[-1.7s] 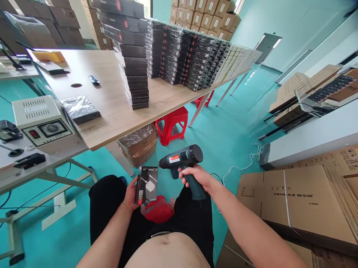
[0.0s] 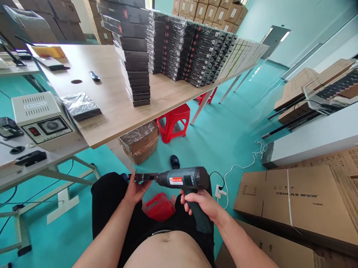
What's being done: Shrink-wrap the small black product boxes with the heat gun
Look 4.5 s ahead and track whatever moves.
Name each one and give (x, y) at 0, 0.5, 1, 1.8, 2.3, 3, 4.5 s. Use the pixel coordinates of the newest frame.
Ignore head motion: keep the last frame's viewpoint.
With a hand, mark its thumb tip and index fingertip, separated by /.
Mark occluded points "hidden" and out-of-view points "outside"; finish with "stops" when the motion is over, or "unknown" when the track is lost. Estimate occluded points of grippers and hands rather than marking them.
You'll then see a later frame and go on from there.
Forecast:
black heat gun: (189, 180) (183, 177) (169, 184) (170, 180) (192, 178) (177, 180) (186, 188)
left hand: (135, 172)/(141, 174) (135, 172)/(141, 174) (135, 172)/(142, 173) (134, 173)/(138, 174) (133, 172)/(139, 174) (134, 173)/(138, 175) (141, 181)/(143, 178)
right hand: (184, 195)/(179, 193) (179, 194)/(174, 191) (174, 201)/(169, 198) (171, 200)/(165, 196) (190, 191)/(184, 189) (179, 195)/(173, 191) (187, 207)/(180, 202)

